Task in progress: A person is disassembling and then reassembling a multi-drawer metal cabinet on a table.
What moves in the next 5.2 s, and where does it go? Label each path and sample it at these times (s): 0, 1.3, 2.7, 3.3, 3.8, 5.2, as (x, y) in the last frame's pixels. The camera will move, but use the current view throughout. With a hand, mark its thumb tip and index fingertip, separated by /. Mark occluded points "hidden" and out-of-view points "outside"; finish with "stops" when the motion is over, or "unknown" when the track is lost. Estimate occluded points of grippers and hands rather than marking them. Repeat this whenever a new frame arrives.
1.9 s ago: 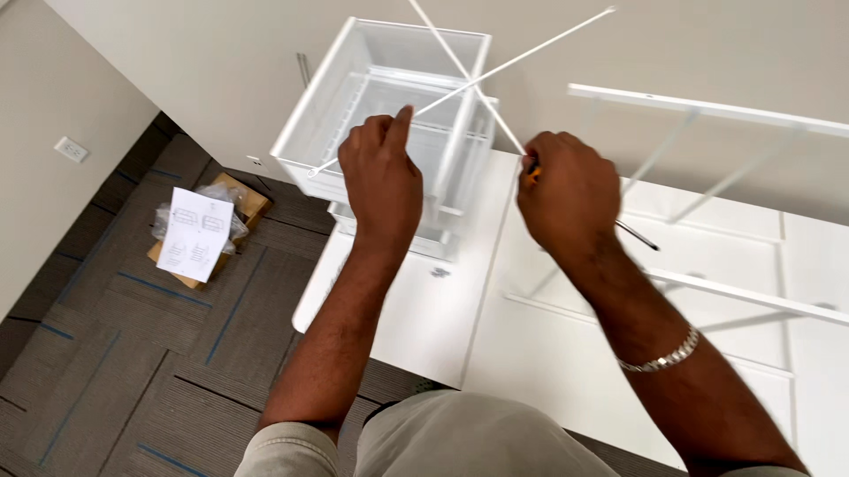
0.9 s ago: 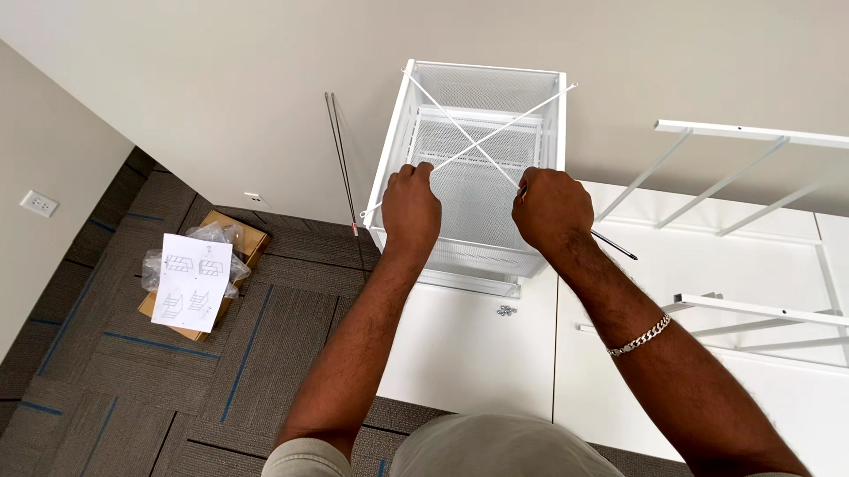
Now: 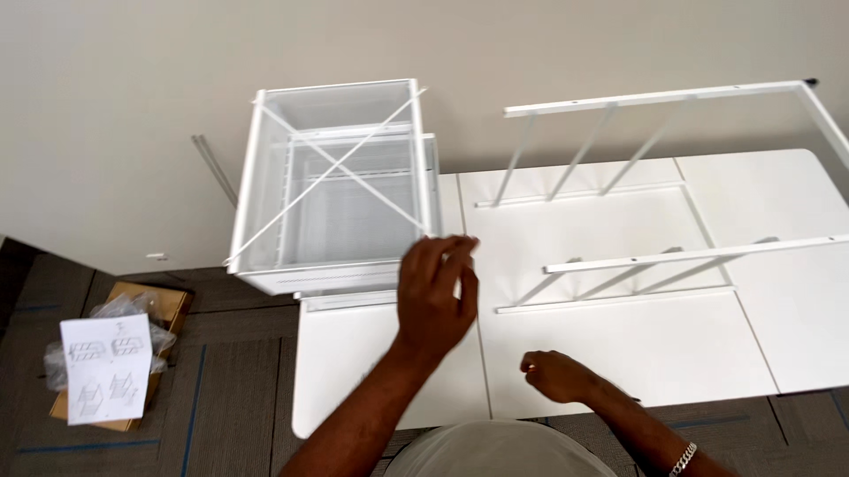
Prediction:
orange-handled screwdriver: (564, 378) (770, 290) hidden hidden (775, 282) (775, 282)
white metal cabinet frame: (650, 205) (650, 205) (796, 150) (796, 164) (684, 169) (695, 167)
black caster wheel: (811, 82) (811, 82) outside outside (541, 119) (550, 160)
black caster wheel: hidden (775, 244) outside outside outside outside
left hand: (460, 261)/(474, 242) (765, 217)/(753, 199) (730, 50)/(715, 57) (645, 221)/(644, 234) (584, 260)/(577, 267) (590, 269)/(580, 255)
right hand: (533, 372)/(525, 374) (755, 291)/(761, 282) outside outside outside outside

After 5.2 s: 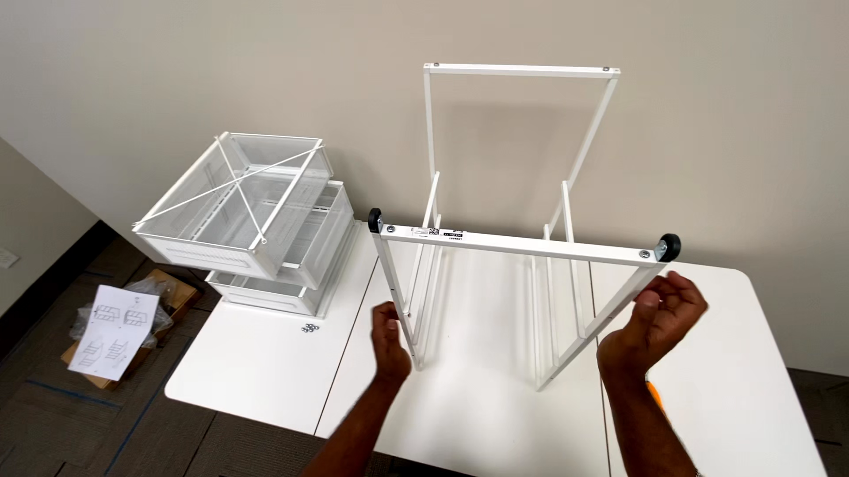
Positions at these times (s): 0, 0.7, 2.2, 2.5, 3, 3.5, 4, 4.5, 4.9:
white metal cabinet frame: (501, 252) (486, 266) stops
black caster wheel: (375, 220) (374, 232) (378, 227) (379, 224) (357, 221) (297, 317) (308, 363) (307, 352) (304, 351)
black caster wheel: (669, 246) (640, 271) (640, 271) (640, 271) (640, 271) hidden hidden hidden hidden
left hand: (388, 318)/(399, 308) (361, 245)/(390, 225) (376, 237)/(397, 234) (375, 234)/(395, 229) (352, 230)/(367, 219) (302, 324)/(302, 318) (310, 369)/(304, 366) (307, 356)/(295, 352) (291, 313)/(280, 299)
right hand: (657, 293)/(680, 278) (379, 234)/(378, 218) (369, 243)/(372, 233) (371, 237)/(374, 228) (365, 226)/(369, 201) (340, 349)/(359, 328) (349, 440)/(354, 436) (388, 412)/(389, 409) (567, 361)/(576, 369)

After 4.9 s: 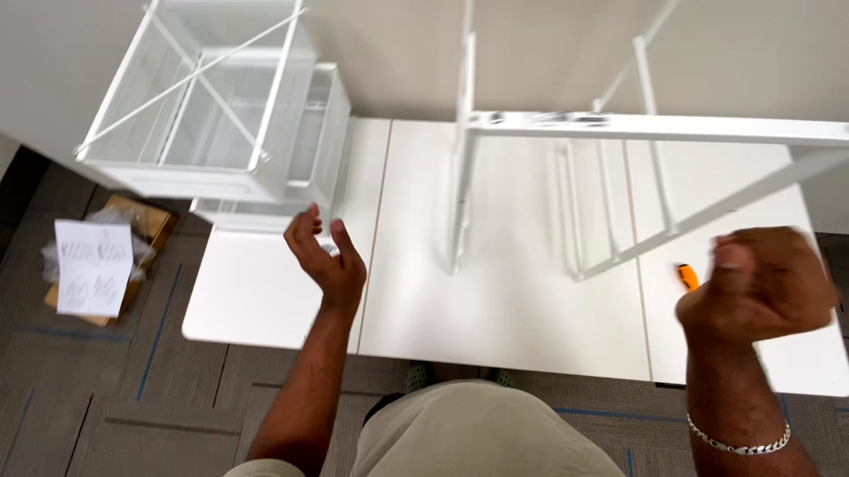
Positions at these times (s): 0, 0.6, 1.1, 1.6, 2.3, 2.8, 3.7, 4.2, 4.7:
black caster wheel: hidden outside outside outside outside (300, 177) (318, 262) (308, 264) (311, 259)
left hand: (334, 225)/(315, 209) outside outside outside outside (318, 184)/(281, 171) (321, 263)/(317, 257) (311, 259)/(311, 252) (376, 244)/(374, 270)
right hand: (733, 246)/(716, 252) outside/(816, 123) outside/(794, 105) outside/(801, 107) outside/(823, 87) outside/(835, 189) (499, 272)/(502, 270) (512, 265)/(509, 270) (640, 265)/(632, 269)

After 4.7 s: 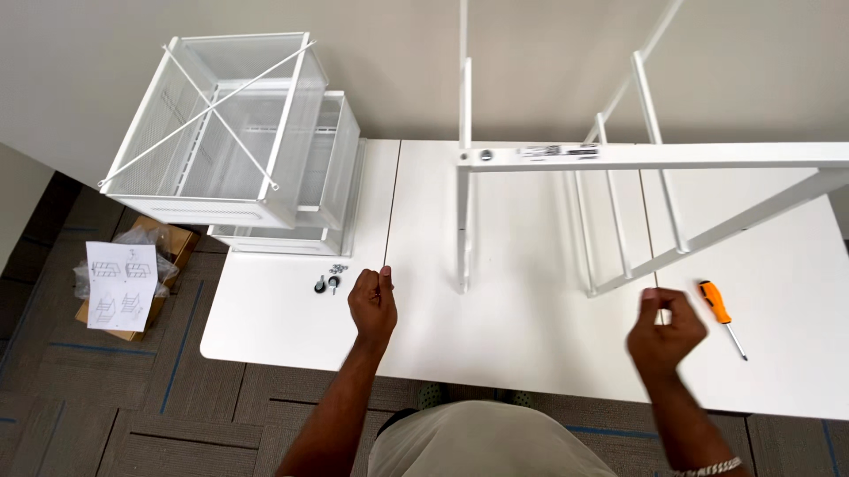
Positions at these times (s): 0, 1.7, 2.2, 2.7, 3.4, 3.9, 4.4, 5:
orange-handled screwdriver: (720, 313) outside (588, 5) (578, 14) (575, 11) (554, 17) (532, 47) (526, 23)
left hand: (384, 270)/(382, 296) (405, 121)/(464, 97) (508, 95)/(525, 90) (508, 95)/(517, 79) (508, 94)/(515, 74) (501, 95)/(517, 74) (508, 153)/(509, 128) (522, 151)/(520, 141)
right hand: (654, 290)/(645, 294) outside outside outside outside outside outside outside

